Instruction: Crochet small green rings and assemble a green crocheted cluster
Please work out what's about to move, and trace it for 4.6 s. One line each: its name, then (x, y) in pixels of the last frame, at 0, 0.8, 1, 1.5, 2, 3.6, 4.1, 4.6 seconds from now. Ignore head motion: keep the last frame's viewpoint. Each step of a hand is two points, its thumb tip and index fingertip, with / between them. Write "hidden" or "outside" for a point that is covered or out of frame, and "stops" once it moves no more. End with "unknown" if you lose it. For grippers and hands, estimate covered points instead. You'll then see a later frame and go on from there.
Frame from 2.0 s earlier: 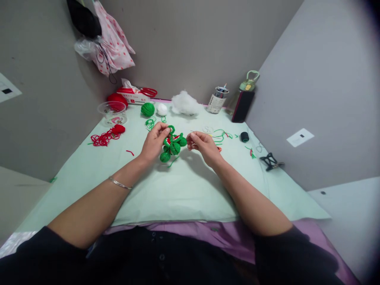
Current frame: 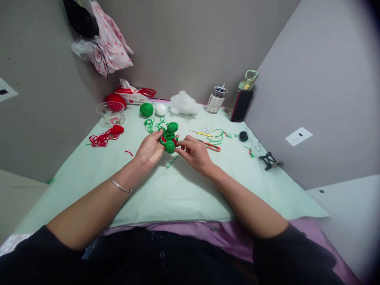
green crocheted cluster: (169, 138) (172, 142) (173, 147) (177, 147) (197, 146) outside stops
left hand: (166, 126)/(169, 128) (177, 131)/(175, 131) (177, 132)/(178, 132) (182, 136)/(182, 134) (190, 117)/(190, 122) unknown
right hand: (176, 149)/(175, 150) (178, 144)/(177, 132) (178, 145)/(176, 140) (181, 141)/(181, 132) (191, 122)/(189, 127) outside (184, 46)/(182, 38) (204, 99)/(203, 97)

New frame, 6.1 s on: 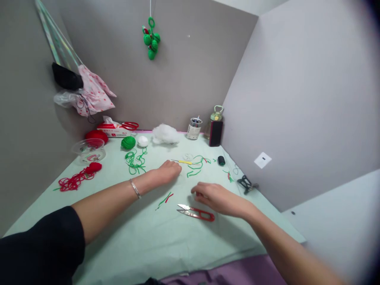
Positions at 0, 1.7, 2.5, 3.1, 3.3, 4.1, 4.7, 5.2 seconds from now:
yellow crochet hook: (186, 162) (186, 162) (165, 164) (141, 158) (138, 159) (154, 174) (156, 177) (156, 177)
red thread snips: (197, 213) (197, 213) (197, 213) (197, 213) (197, 213) (197, 213) (197, 213) (196, 172)
bunch of green yarn scraps: (198, 165) (198, 165) (198, 165) (198, 165) (204, 161) (218, 163) (213, 160) (215, 162)
left hand: (180, 178)/(181, 171) (122, 114)/(120, 108) (162, 163)/(162, 164) (141, 163)/(139, 166) (136, 165)/(137, 168) (152, 179)/(152, 181) stops
right hand: (196, 199)/(190, 198) (190, 185)/(186, 187) (178, 186)/(173, 177) (162, 177)/(161, 177) (196, 167)/(195, 167) (191, 164)/(186, 163) (212, 172)/(209, 170) (197, 173)/(194, 175)

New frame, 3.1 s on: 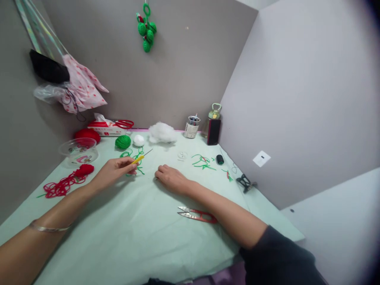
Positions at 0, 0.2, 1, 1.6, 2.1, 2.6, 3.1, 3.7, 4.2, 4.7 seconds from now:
yellow crochet hook: (138, 159) (134, 161) (153, 176) (154, 179) (154, 179) (157, 190) (170, 170) (176, 169) (183, 167) (188, 165)
red thread snips: (198, 215) (198, 215) (198, 215) (198, 215) (196, 172) (188, 173) stops
long loose green yarn: (133, 156) (133, 156) (133, 156) (133, 156) (133, 156) (133, 156) (130, 163) (136, 164) (139, 160) (135, 161)
bunch of green yarn scraps: (203, 162) (204, 160) (219, 162) (213, 160) (212, 163) stops
left hand: (139, 164)/(137, 168) (134, 167)/(134, 170) (152, 181)/(151, 183) (152, 183)/(153, 186) (152, 183)/(153, 186) (157, 190)/(157, 196) (144, 169)/(143, 170) (145, 167)/(140, 166) (146, 143)/(144, 144) (185, 163)/(185, 165)
right hand: (162, 178)/(160, 178) (196, 166)/(195, 167) (191, 164)/(186, 163) (213, 172)/(209, 170) (197, 174)/(194, 175) (163, 189)/(161, 190) (172, 176)/(171, 177) (173, 178)/(173, 176) (174, 171)/(172, 174) (178, 166)/(184, 177)

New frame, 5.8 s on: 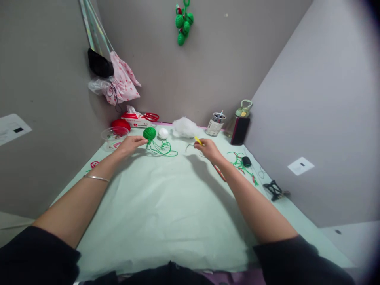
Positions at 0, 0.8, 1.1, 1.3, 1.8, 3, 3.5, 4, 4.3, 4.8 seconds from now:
yellow crochet hook: (198, 141) (216, 137) (173, 144) (196, 130) (238, 127) (190, 149) (179, 139) (187, 139) (196, 139) (197, 146)
long loose green yarn: (161, 148) (159, 143) (162, 146) (157, 144) (141, 141) (168, 155) (168, 157) (169, 157) (169, 159) (171, 161)
left hand: (150, 140)/(148, 143) (153, 128)/(153, 130) (160, 128)/(159, 131) (145, 121)/(144, 123) (127, 114)/(126, 118) (149, 118)/(150, 122) (159, 124)/(160, 132) (150, 127)/(150, 132) (146, 127)/(144, 132) (184, 158)/(180, 165)
right hand: (192, 145)/(193, 143) (211, 138)/(209, 140) (166, 147)/(168, 148) (185, 131)/(184, 137) (223, 125)/(223, 131) (180, 153)/(177, 157) (168, 141)/(169, 143) (180, 143)/(176, 145) (186, 141)/(183, 142) (188, 148)/(184, 148)

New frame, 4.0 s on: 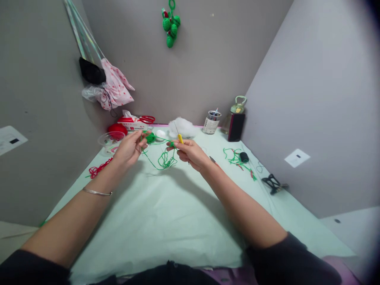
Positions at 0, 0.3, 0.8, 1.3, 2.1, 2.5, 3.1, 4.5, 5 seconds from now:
yellow crochet hook: (180, 139) (189, 138) (191, 145) (206, 151) (213, 149) (180, 177) (214, 144) (202, 146) (203, 144)
left hand: (144, 130)/(144, 134) (140, 131)/(139, 135) (179, 158)/(175, 165) (170, 154)/(169, 161) (162, 157)/(159, 153) (171, 152)/(174, 157) (168, 160)/(168, 168) unknown
right hand: (174, 143)/(171, 146) (180, 141)/(177, 143) (182, 148)/(178, 148) (196, 153)/(193, 153) (202, 150)/(200, 150) (176, 176)/(172, 171) (211, 146)/(209, 148) (205, 147)/(204, 150) (206, 146)/(205, 148)

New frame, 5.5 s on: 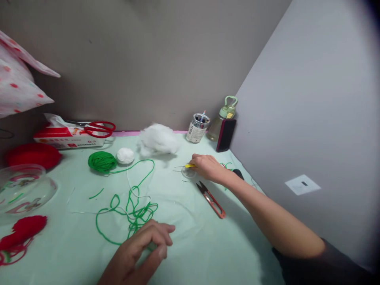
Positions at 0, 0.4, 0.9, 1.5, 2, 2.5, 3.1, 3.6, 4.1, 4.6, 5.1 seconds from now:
yellow crochet hook: (189, 165) (186, 166) (191, 161) (199, 174) (185, 230) (184, 239) stops
red thread snips: (211, 200) (211, 200) (211, 200) (211, 200) (211, 200) (206, 194) (206, 191) (188, 212) (189, 217) (191, 211) (192, 208)
small metal ring: hidden hidden (189, 166) (189, 180) (177, 220) (166, 199) (166, 199) (176, 217) (175, 217) (176, 216) (179, 214)
right hand: (193, 168)/(192, 170) (191, 167)/(189, 168) (190, 165)/(188, 164) (188, 184)/(187, 186) (187, 230)/(175, 227) (202, 196)/(201, 193) (212, 191)/(205, 192) (175, 220)/(181, 222) (178, 223)/(186, 227) (175, 222)/(179, 222) (180, 213)/(183, 221)

